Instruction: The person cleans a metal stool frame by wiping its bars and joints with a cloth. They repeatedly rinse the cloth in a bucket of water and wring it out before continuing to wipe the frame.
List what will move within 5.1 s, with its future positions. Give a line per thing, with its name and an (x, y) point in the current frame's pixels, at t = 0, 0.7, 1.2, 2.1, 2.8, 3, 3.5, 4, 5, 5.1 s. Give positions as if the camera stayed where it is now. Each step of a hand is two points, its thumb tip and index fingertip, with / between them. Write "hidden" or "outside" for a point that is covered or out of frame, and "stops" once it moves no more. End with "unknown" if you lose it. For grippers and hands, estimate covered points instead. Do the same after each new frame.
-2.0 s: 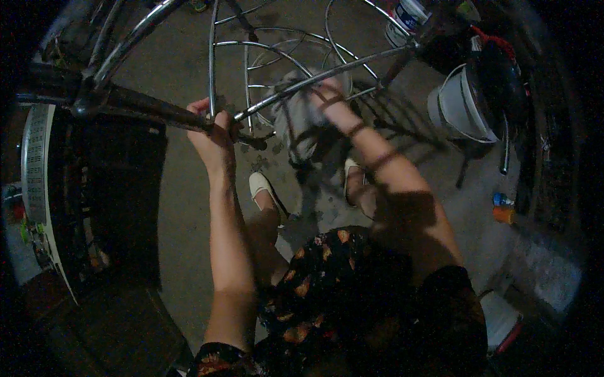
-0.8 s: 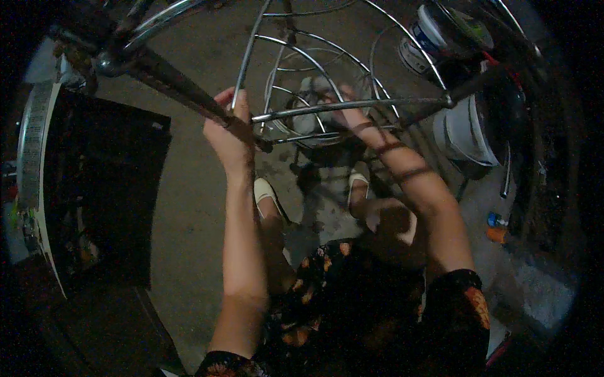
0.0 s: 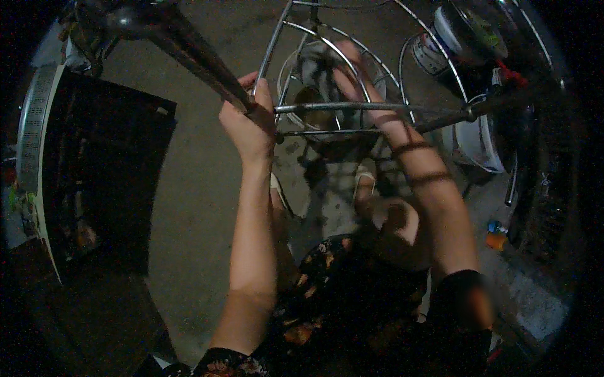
chrome tubular metal frame: (326, 107) (325, 113) (339, 118) (339, 114) (333, 115) (332, 104) (324, 106) (334, 91) (342, 92) (343, 93)
gray cleaning cloth: (319, 71) (283, 87) (294, 66) (304, 51) (310, 50) (285, 63) (305, 68) (277, 124) (336, 106) (328, 106)
left hand: (262, 81)/(258, 80) (271, 90)/(266, 87) (275, 92)/(272, 92) (280, 88)/(276, 87) (267, 94)/(261, 92) (260, 96)/(254, 95) (273, 87)/(260, 87) (273, 73)/(263, 72) (294, 76)/(289, 93) (290, 76)/(284, 90)
right hand: (330, 72)/(322, 54) (283, 84)/(284, 82) (303, 51)/(300, 41) (299, 40)/(304, 37) (311, 68)/(315, 61) (292, 79)/(290, 62) (319, 59)/(316, 47) (281, 121)/(280, 114) (333, 116)/(345, 107) (323, 114)/(329, 114)

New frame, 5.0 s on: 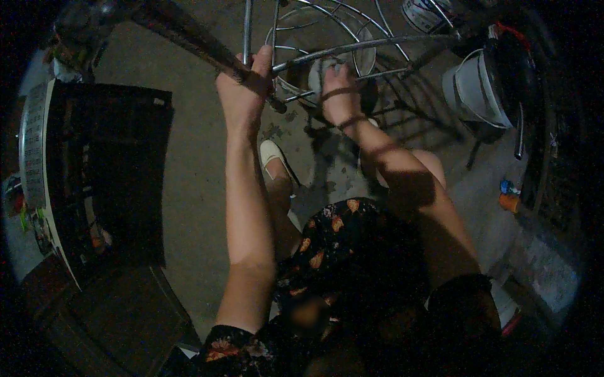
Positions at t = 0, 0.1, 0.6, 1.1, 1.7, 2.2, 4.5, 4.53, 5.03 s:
chrome tubular metal frame: (316, 54) (318, 55) (309, 56) (310, 61) (311, 56) (323, 59) (353, 30) (352, 29) (339, 26)
gray cleaning cloth: (323, 73) (315, 74) (349, 71) (289, 86) (375, 65) (291, 118) (278, 50) (277, 50) (268, 84)
left hand: (265, 48)/(265, 65) (262, 49)/(261, 63) (244, 62)/(247, 74) (241, 65)/(244, 73) (241, 63)/(241, 69) (275, 77)/(265, 74) (297, 61)/(275, 56) (296, 61)/(275, 57) (263, 81)/(268, 77)
right hand: (321, 83)/(332, 72) (311, 82)/(318, 81) (380, 84)/(372, 68) (275, 114)/(276, 102) (394, 71)/(397, 65) (291, 98)/(283, 98) (329, 107)/(337, 107) (328, 108)/(336, 109) (331, 133)/(336, 129)

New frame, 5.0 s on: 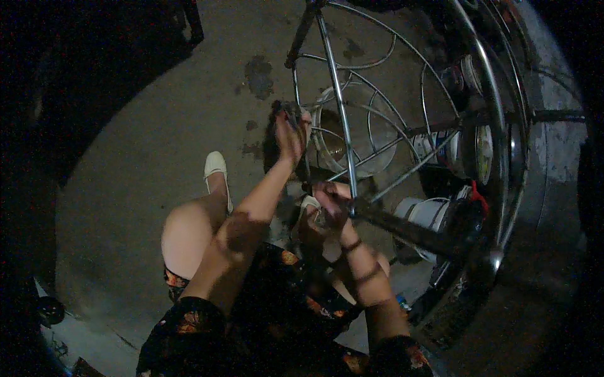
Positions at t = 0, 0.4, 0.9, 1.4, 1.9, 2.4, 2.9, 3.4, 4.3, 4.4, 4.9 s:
chrome tubular metal frame: (387, 127) (402, 126) (403, 124) (407, 126) (393, 119) (396, 118) (402, 121) (401, 123) (364, 127) (356, 122) (329, 112)
gray cleaning cloth: (291, 115) (304, 63) (310, 141) (316, 73) (317, 159) (294, 159) (305, 175) (283, 161) (295, 148) (299, 145) (280, 149)
left hand: (291, 110)/(295, 109) (313, 74)/(297, 65) (318, 140)/(303, 130) (327, 80)/(308, 71) (325, 164)/(314, 150) (317, 177)/(301, 167) (294, 172)/(302, 166) (269, 166)/(277, 151) (295, 141)/(303, 138) (299, 145)/(308, 139) (288, 156)/(288, 143)
right hand: (312, 196)/(317, 195) (342, 203)/(335, 196) (334, 188)/(336, 193) (337, 186)/(343, 195) (353, 169)/(355, 182) (351, 161)/(350, 165) (355, 157)/(354, 168) (365, 160)/(363, 163) (374, 171)/(372, 175) (370, 166)/(370, 169) (345, 168)/(348, 151)

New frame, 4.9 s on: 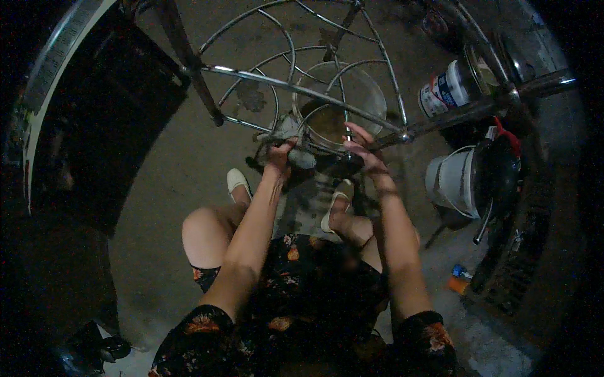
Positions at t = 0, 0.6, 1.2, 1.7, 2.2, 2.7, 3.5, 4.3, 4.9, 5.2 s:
chrome tubular metal frame: (321, 94) (331, 55) (344, 61) (366, 65) (365, 70) (363, 65) (368, 68) (370, 68) (367, 62) (354, 65)
gray cleaning cloth: (288, 143) (282, 135) (274, 131) (319, 130) (269, 110) (279, 64) (295, 105) (244, 70) (284, 39) (260, 94)
left hand: (297, 147)/(294, 136) (274, 132)/(280, 134) (293, 131)/(286, 129) (342, 146)/(334, 134) (283, 117)/(274, 123) (304, 62)/(296, 79) (298, 96)/(297, 111) (241, 54)/(237, 52) (292, 65)/(290, 29) (257, 64)/(251, 49)
right hand: (352, 142)/(351, 125) (341, 139)/(337, 150) (332, 141)/(332, 153) (339, 157)/(327, 159) (335, 156)/(331, 163) (330, 155)/(326, 157) (337, 154)/(333, 160) (344, 164)/(340, 165) (337, 161)/(336, 167) (333, 162)/(330, 166)

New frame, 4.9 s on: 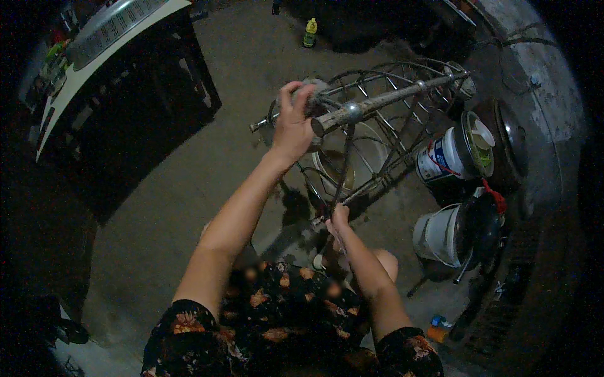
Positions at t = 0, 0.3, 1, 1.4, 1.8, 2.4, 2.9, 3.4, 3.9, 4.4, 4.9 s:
chrome tubular metal frame: (373, 123) (362, 125) (364, 119) (368, 114) (367, 114) (356, 118) (358, 116) (356, 128) (360, 131) (363, 133) (366, 137)
gray cleaning cloth: (310, 96) (287, 130) (289, 142) (317, 133) (339, 95) (295, 163) (315, 159) (308, 155) (261, 158) (279, 158) (274, 141)
left hand: (311, 115)/(314, 90) (289, 109)/(287, 98) (317, 121)/(298, 127) (343, 106)/(328, 108) (342, 143)/(344, 122) (318, 118)/(316, 125) (317, 105)/(322, 110) (311, 113)/(316, 118) (250, 154)/(249, 151) (273, 155)/(272, 155) (268, 134)/(269, 134)
right hand: (335, 204)/(334, 209) (332, 204)/(329, 207) (326, 202)/(327, 205) (331, 197)/(330, 199) (329, 197)/(329, 198) (327, 201)/(328, 203) (325, 198)/(324, 199) (332, 197)/(328, 200) (337, 201)/(336, 209) (340, 203)/(339, 204) (340, 206)/(337, 210)

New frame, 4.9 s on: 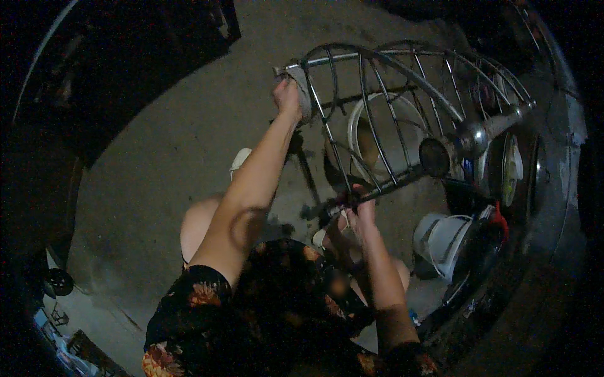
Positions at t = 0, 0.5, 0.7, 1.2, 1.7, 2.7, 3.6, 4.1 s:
chrome tubular metal frame: (411, 118) (415, 106) (415, 107) (397, 98) (378, 105) (360, 121) (347, 118) (332, 113)
gray cleaning cloth: (298, 90) (341, 163) (328, 143) (332, 191) (321, 197) (323, 203) (320, 201) (328, 215)
left hand: (292, 80)/(293, 79) (344, 154)/(338, 151) (331, 128)/(323, 125) (332, 190)/(325, 178) (331, 189)/(326, 181) (332, 193)/(333, 191) (338, 209)/(338, 193) (335, 187)/(339, 189)
right hand: (358, 187)/(353, 189) (361, 172)/(352, 175) (359, 173)/(347, 178) (351, 177)/(342, 181) (355, 179)/(346, 182) (355, 171)/(345, 181) (354, 174)/(345, 181) (355, 172)/(342, 174)

